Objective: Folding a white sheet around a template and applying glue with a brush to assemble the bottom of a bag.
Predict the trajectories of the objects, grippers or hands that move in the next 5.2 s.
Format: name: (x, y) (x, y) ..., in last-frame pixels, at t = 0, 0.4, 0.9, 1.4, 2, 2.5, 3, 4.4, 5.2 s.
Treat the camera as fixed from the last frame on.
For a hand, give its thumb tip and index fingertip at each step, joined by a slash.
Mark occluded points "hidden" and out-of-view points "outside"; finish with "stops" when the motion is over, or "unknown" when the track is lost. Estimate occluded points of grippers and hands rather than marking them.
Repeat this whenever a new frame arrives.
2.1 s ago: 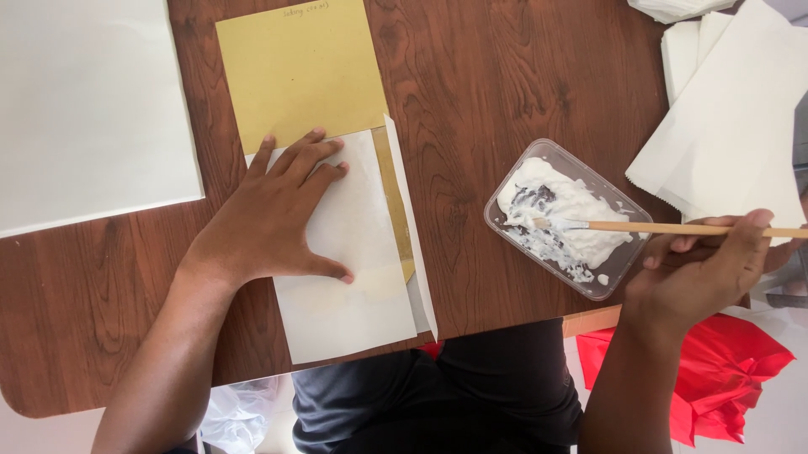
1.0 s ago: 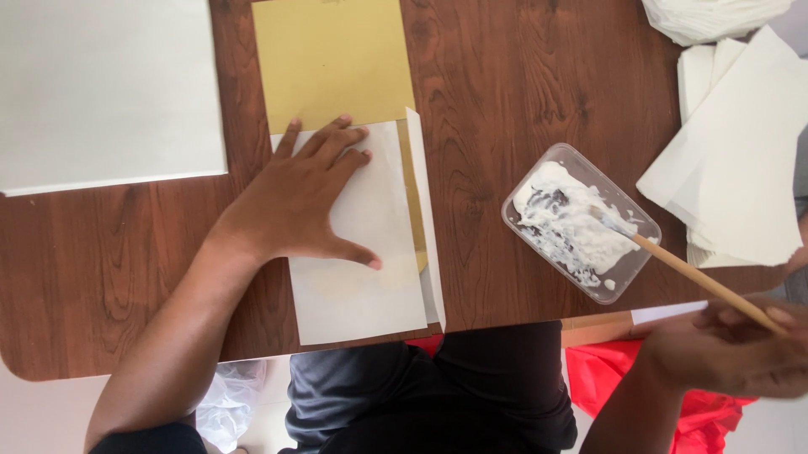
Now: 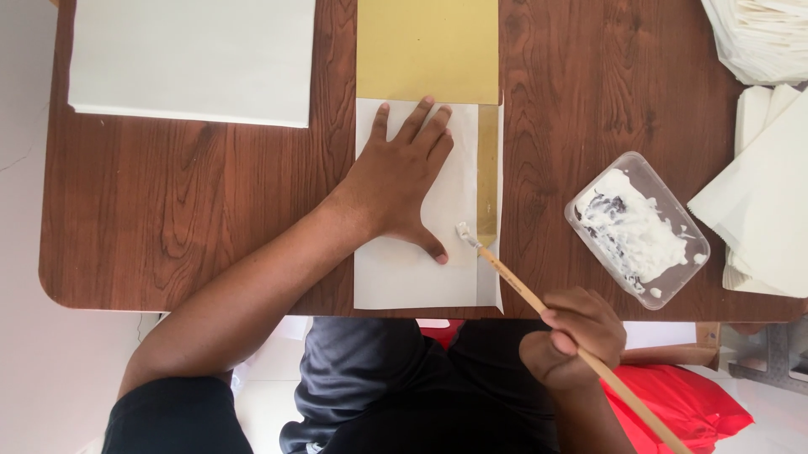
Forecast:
wooden-handled glue brush: (562, 328) (572, 331) (580, 323) (590, 338) (626, 286) (617, 257) (597, 355) (619, 323) (612, 358)
right hand: (567, 339)/(556, 324) (573, 337)/(562, 319) (586, 332)/(574, 314) (584, 330)/(573, 316) (636, 278)/(612, 285) (596, 250)/(579, 246) (604, 360)/(581, 341) (605, 311)/(594, 304) (624, 366)/(587, 342)

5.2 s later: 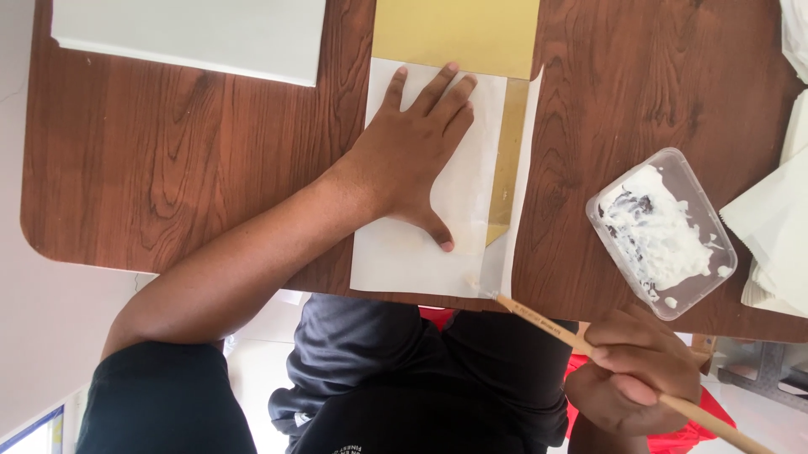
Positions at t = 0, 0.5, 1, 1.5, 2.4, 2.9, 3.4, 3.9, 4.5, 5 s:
wooden-handled glue brush: (625, 372) (740, 311) (741, 270) (750, 258) (644, 365) (554, 382) (574, 365) (594, 376) (745, 288) (804, 167)
left hand: (447, 253)/(465, 107) (443, 253)/(460, 110) (448, 254)/(464, 110) (449, 254)/(465, 107) (442, 254)/(460, 109) (440, 255)/(461, 105) (444, 253)/(466, 103) (445, 255)/(468, 102) (464, 211)/(462, 111) (457, 181)/(472, 111)
right hand: (639, 383)/(598, 350) outside/(762, 370) outside/(795, 289) outside (669, 345)/(753, 398) (583, 401)/(576, 403) (613, 402)/(587, 372) (634, 410)/(604, 378) outside outside/(770, 170)

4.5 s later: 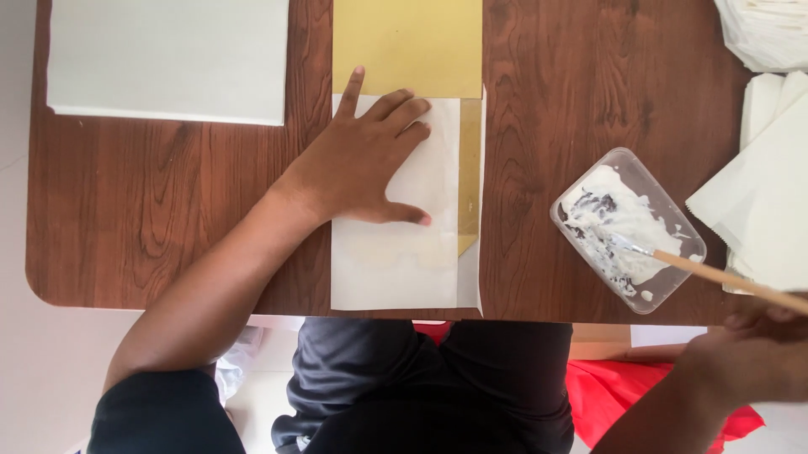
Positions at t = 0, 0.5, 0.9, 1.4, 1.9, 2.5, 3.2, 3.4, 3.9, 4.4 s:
wooden-handled glue brush: (720, 276) (749, 154) (691, 137) (631, 117) (627, 129) (634, 118) stops
left hand: (431, 228)/(420, 136) (421, 200)/(429, 135) (420, 199)/(428, 136) (412, 201)/(423, 140) (413, 202)/(422, 141) (408, 213)/(421, 136) (415, 206)/(421, 127) (414, 205)/(419, 128) (413, 209)/(418, 129) (420, 161)/(408, 130)
right hand: outside/(786, 319) (749, 129)/(715, 161) (694, 111)/(683, 168) (636, 107)/(631, 144) (634, 113)/(637, 143) (454, 349)/(517, 280) (463, 286)/(464, 245) (454, 284)/(450, 243) (449, 285)/(439, 243) (448, 286)/(436, 246)

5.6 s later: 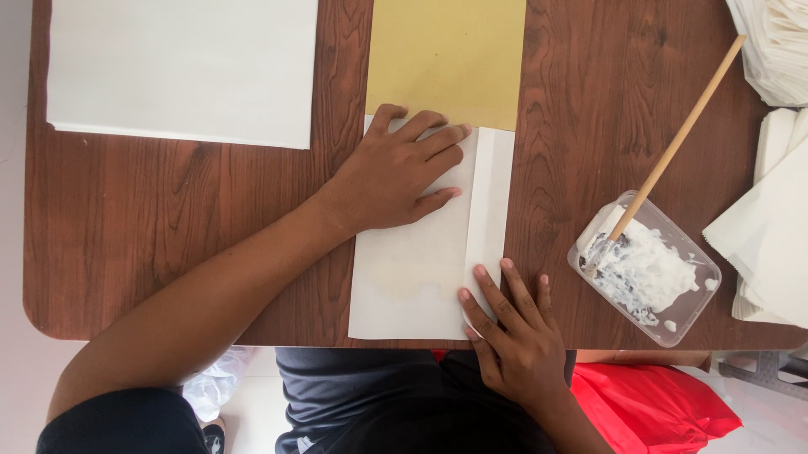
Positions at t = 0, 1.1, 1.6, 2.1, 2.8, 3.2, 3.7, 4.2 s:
left hand: (457, 189)/(449, 159) (458, 187)/(449, 159) (458, 188)/(452, 156) (458, 189)/(454, 160) (453, 200)/(460, 165) (453, 200)/(458, 166) (451, 183)/(469, 151) (446, 171)/(472, 146)
right hand: (474, 323)/(460, 293) (468, 337)/(453, 301) (453, 369)/(449, 311) (495, 362)/(470, 304) (473, 220)/(470, 173) (483, 196)/(471, 173) (489, 195)/(471, 177) (504, 204)/(477, 174)

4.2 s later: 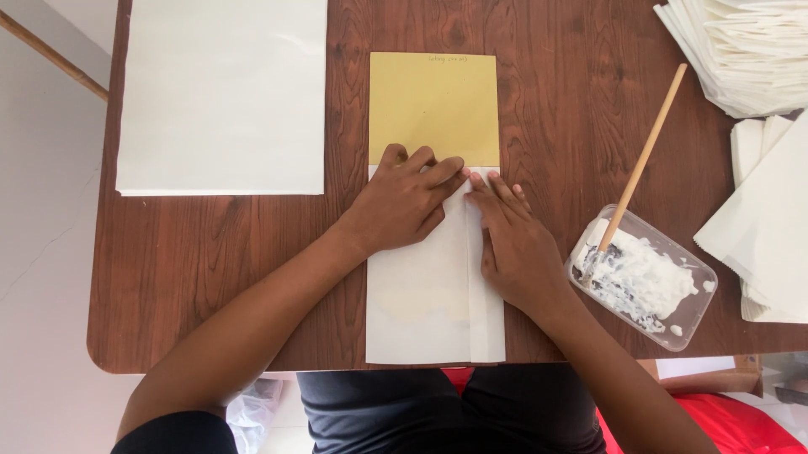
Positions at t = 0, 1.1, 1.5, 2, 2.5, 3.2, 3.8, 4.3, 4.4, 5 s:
folded white paper sheet: (436, 262) (435, 260) (434, 258) (443, 265) (453, 265) (457, 270) (453, 270) (455, 273) (454, 273) (447, 268)
left hand: (439, 201)/(460, 179) (441, 194)/(462, 170) (442, 194)/(461, 170) (446, 197)/(470, 165) (472, 343)/(444, 307) (451, 364)/(459, 320) (438, 362)/(461, 313) (455, 369)/(447, 286) (446, 342)/(443, 274) (424, 276)/(437, 240)
right hand: (492, 225)/(465, 201) (488, 333)/(472, 286) (478, 385)/(474, 333) (498, 375)/(507, 348) (499, 367)/(512, 346) (485, 367)/(501, 348) (488, 335)/(482, 311) (489, 311)/(480, 288) (489, 302)/(481, 279) (475, 273)/(460, 239)

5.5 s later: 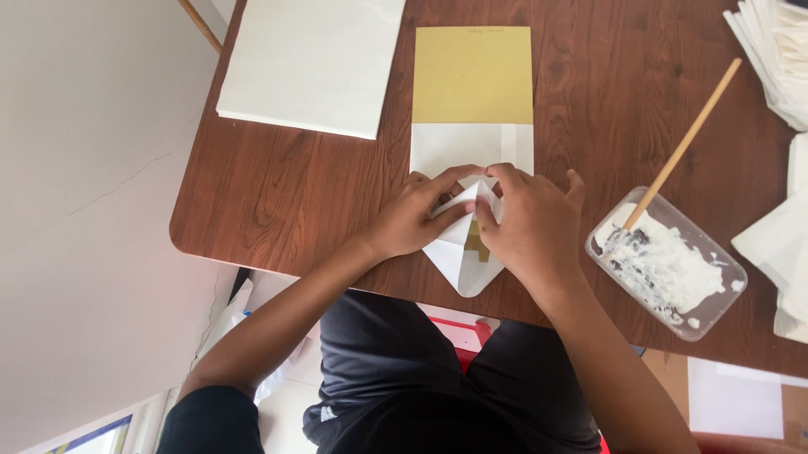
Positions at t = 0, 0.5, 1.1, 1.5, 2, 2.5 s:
folded white paper sheet: (471, 206) (475, 202) (484, 195) (485, 187) (482, 184) (479, 183)
left hand: (467, 205)/(481, 170) (477, 186)/(487, 179) (486, 175)/(496, 174) stops
right hand: (482, 201)/(492, 175) (492, 202)/(491, 187) (512, 186)/(500, 185) (509, 187)/(500, 181) (506, 183)/(498, 187) (494, 167)/(492, 175)

